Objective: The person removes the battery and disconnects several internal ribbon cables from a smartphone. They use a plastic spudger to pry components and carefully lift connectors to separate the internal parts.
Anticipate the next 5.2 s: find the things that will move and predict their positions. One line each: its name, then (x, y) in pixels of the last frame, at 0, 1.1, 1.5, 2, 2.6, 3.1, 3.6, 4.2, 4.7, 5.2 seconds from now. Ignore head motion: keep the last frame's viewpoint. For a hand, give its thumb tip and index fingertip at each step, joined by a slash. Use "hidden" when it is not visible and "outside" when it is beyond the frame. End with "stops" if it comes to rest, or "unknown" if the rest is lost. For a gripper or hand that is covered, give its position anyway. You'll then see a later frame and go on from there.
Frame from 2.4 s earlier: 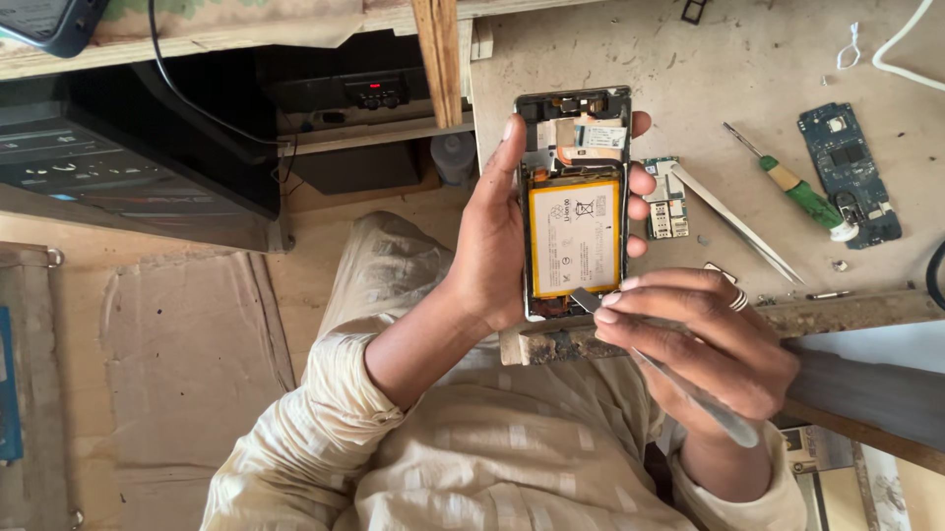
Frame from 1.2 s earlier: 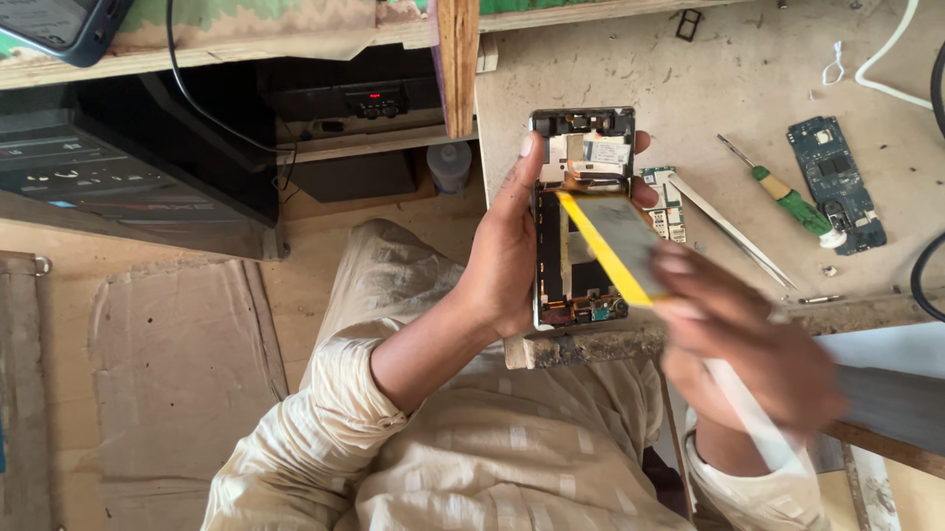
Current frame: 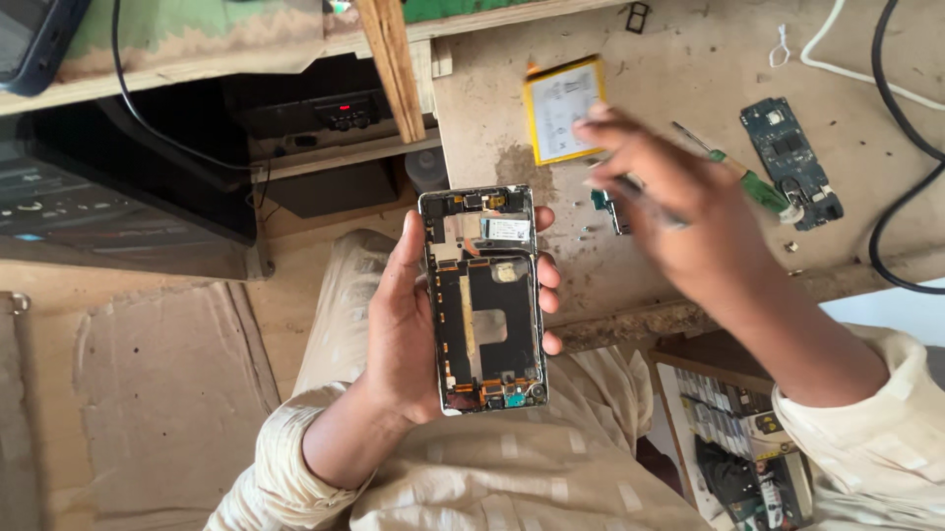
opened smartphone chassis: (483, 299) (457, 276) (462, 272) (464, 272) (478, 267) (514, 248) (549, 230) (557, 222) (552, 222) (546, 217)
flat silver spudger: (644, 199) (617, 231) (608, 237) (593, 217) (657, 147) (721, 75) (835, 251) (710, 179) (672, 208) (668, 218)
left hand: (407, 210)/(549, 217) (374, 201)/(507, 191) (381, 195)/(512, 188) (381, 197)/(509, 188) (399, 189)/(530, 185) (439, 163)/(569, 166) (475, 131)/(615, 156) (479, 135)/(609, 159) (472, 133)/(599, 157) (471, 139)/(590, 147)
right hand: (615, 180)/(613, 164) (605, 241)/(596, 219) (600, 240)/(604, 214) (584, 225)/(589, 204) (638, 106)/(647, 94) (682, 68)/(701, 69) (813, 233)/(753, 270) (685, 190)/(704, 170) (676, 212)/(683, 189) (587, 344)/(549, 305)

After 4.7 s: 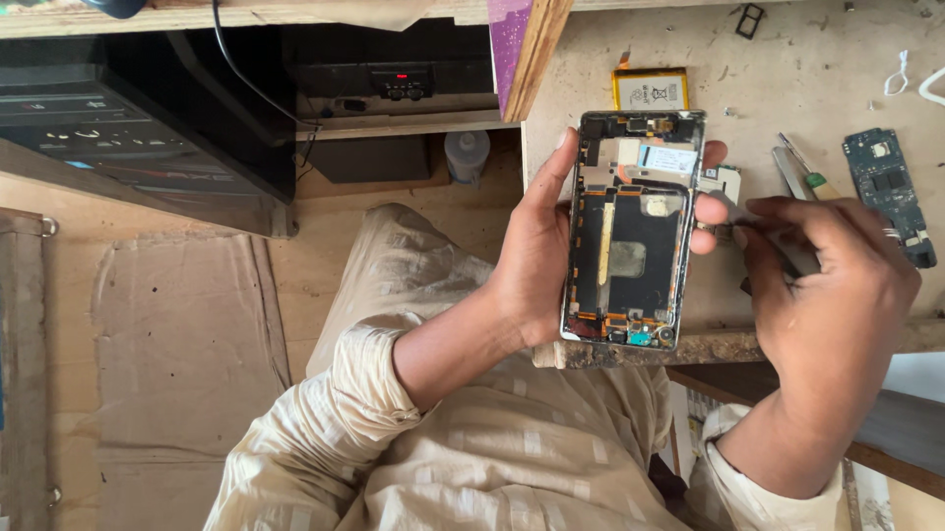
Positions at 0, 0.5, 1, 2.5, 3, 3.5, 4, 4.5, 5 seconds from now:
opened smartphone chassis: (633, 229) (624, 222) (620, 220) (619, 218) (621, 218) (619, 218) (618, 218) (616, 214) (614, 211)
left hand: (565, 121)/(698, 167) (559, 128)/(686, 155) (559, 137)/(670, 164) (558, 133)/(672, 148) (559, 135)/(670, 153) (556, 136)/(667, 154) (552, 133)/(670, 152) (552, 125)/(672, 142) (548, 122)/(673, 145)
right hand: (761, 236)/(777, 213) (649, 361)/(617, 315) (649, 357)/(607, 322) (614, 330)/(615, 315) (600, 330)/(600, 308) (617, 299)/(613, 288) (616, 302)/(619, 285) (621, 300)/(623, 281) (625, 299)/(624, 288)

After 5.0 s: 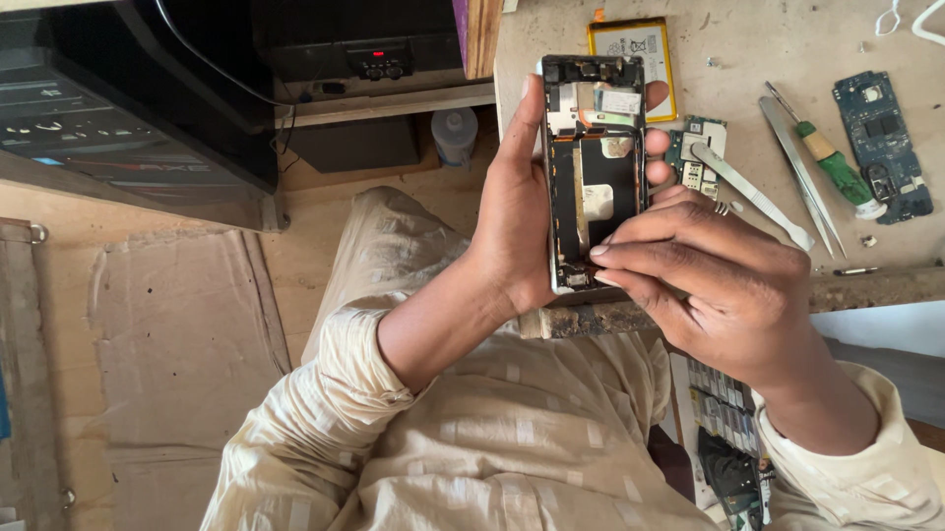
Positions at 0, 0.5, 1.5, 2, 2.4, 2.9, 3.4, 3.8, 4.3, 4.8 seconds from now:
opened smartphone chassis: (595, 173) (599, 172) (610, 180) (609, 180) (610, 181) (608, 182) (609, 179) (616, 182) (604, 180) (622, 187)
left hand: (522, 82)/(653, 98) (526, 71)/(669, 96) (551, 86)/(668, 110) (547, 91)/(668, 110) (551, 86)/(669, 111) (549, 87)/(665, 112) (547, 87)/(671, 111) (550, 82)/(687, 113) (531, 80)/(673, 107) (546, 82)/(693, 118)
right hand: (610, 262)/(607, 250) (664, 242)/(671, 232) (625, 303)/(608, 272) (608, 279)/(615, 266) (614, 287)/(613, 262) (615, 293)/(611, 267) (615, 272)/(617, 256) (619, 268)/(625, 260) (662, 255)/(666, 230) (727, 211)/(751, 170)

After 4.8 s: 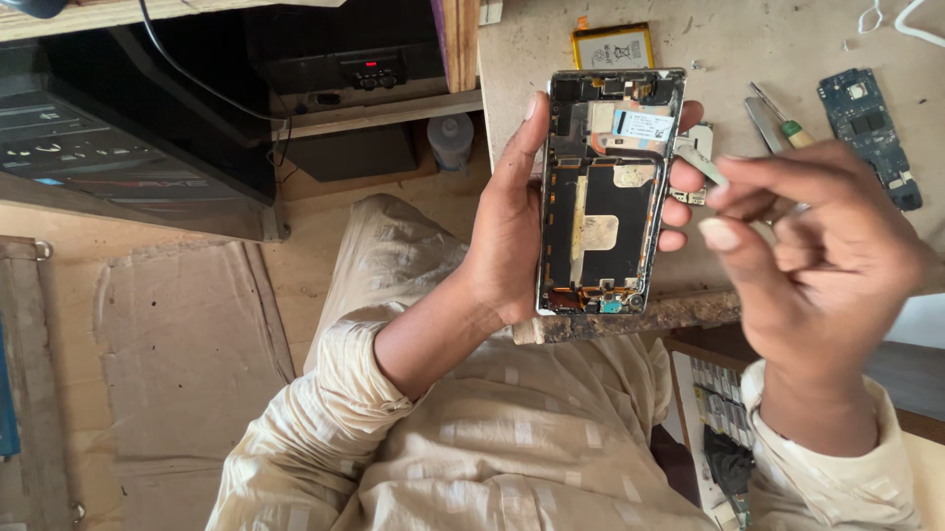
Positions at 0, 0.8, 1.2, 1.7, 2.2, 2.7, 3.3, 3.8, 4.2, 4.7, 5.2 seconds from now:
left hand: (530, 92)/(677, 123) (527, 106)/(632, 127) (541, 107)/(635, 121) (536, 100)/(632, 139) (540, 98)/(645, 141) (549, 101)/(646, 154) (520, 104)/(609, 161) (523, 98)/(632, 127) (517, 97)/(649, 130) (523, 93)/(659, 122) (552, 126)/(625, 168)
right hand: (714, 213)/(735, 172) (609, 182)/(626, 178) (615, 194)/(615, 165) (621, 195)/(628, 175) (639, 198)/(645, 183) (650, 210)/(632, 177) (658, 181)/(636, 174) (660, 174)/(636, 139) (697, 127)/(672, 116) (689, 168)/(693, 136) (655, 239)/(638, 224)

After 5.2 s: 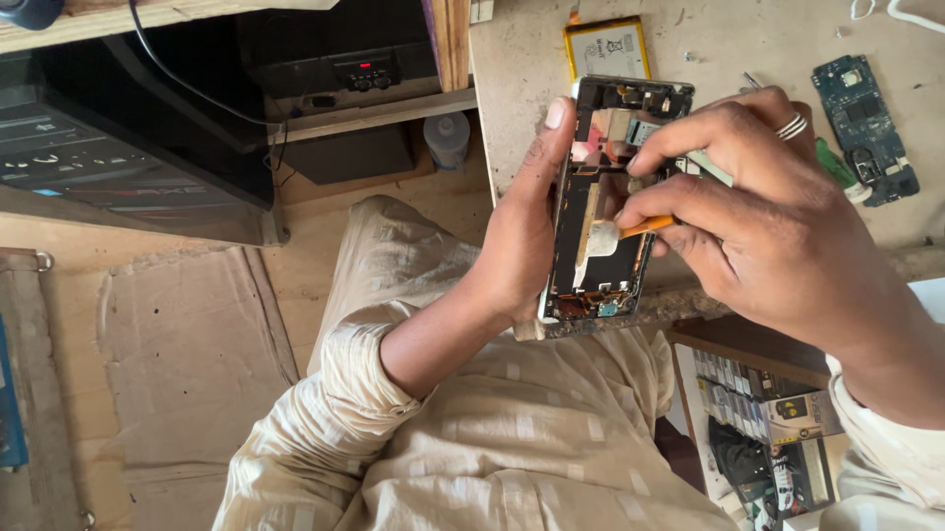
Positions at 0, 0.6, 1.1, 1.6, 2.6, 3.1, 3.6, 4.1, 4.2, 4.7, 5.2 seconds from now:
opened smartphone chassis: (611, 199) (604, 191) (596, 186) (576, 182) (573, 181) (573, 182) (574, 182) (579, 185) stops
left hand: (546, 122)/(621, 163) (530, 99)/(644, 109) (524, 105)/(639, 110) (503, 104)/(619, 100) (502, 107)/(615, 95) (498, 108)/(619, 95) (501, 111)/(610, 102) (500, 97)/(623, 101) (503, 99)/(625, 97) (502, 100)/(629, 112) (502, 103)/(626, 101)
right hand: (652, 232)/(635, 217) (593, 303)/(602, 273) (611, 268)/(620, 257) (619, 256)/(602, 240) (593, 258)/(598, 246) (627, 244)/(647, 249) (599, 253)/(615, 234) (636, 237)/(642, 231) (640, 238)/(644, 232) (637, 246)/(643, 248) (641, 241)/(643, 238)

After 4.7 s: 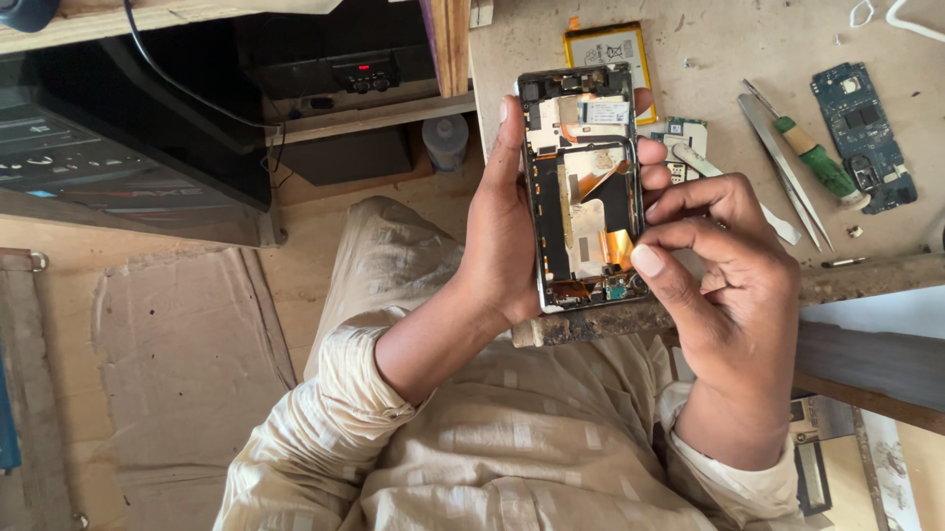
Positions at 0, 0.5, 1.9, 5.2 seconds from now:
opened smartphone chassis: (583, 187) (583, 186) (594, 185) (651, 185)
right hand: (636, 253)/(642, 255) (640, 247)/(642, 245) (645, 240)/(655, 228) (723, 234)/(757, 187)

